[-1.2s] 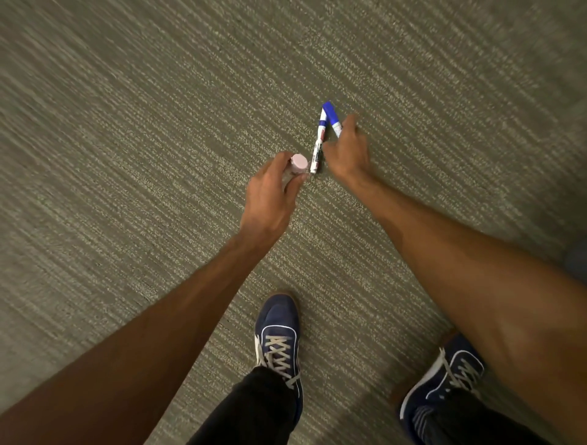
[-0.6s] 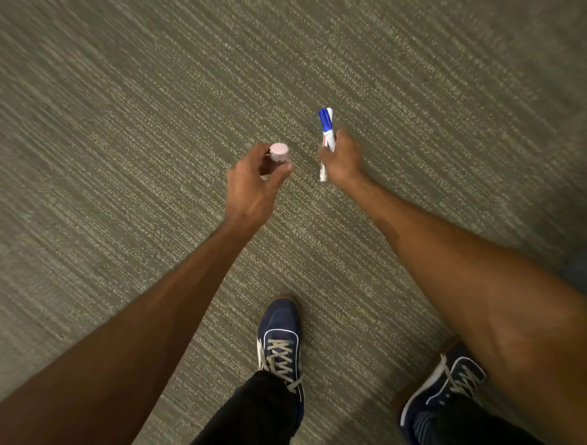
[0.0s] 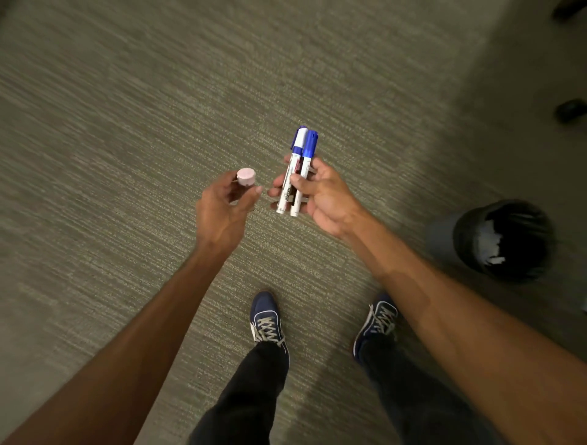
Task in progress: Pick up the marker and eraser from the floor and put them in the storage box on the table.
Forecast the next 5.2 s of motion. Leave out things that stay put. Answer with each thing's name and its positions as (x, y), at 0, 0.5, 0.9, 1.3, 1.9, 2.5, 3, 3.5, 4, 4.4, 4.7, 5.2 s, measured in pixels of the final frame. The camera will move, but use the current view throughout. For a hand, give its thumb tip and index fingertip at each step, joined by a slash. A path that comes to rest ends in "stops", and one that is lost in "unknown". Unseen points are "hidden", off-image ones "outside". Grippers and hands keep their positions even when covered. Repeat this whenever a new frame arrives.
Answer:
two blue and white markers: (298, 171) outside hidden hidden hidden hidden outside outside outside outside stops
small clear bottle with pink cap: (245, 183) (362, 232) hidden hidden hidden hidden hidden hidden hidden hidden hidden hidden
left hand: (259, 188)/(254, 178) (419, 260)/(392, 214) unknown
right hand: (289, 180)/(285, 165) outside unknown

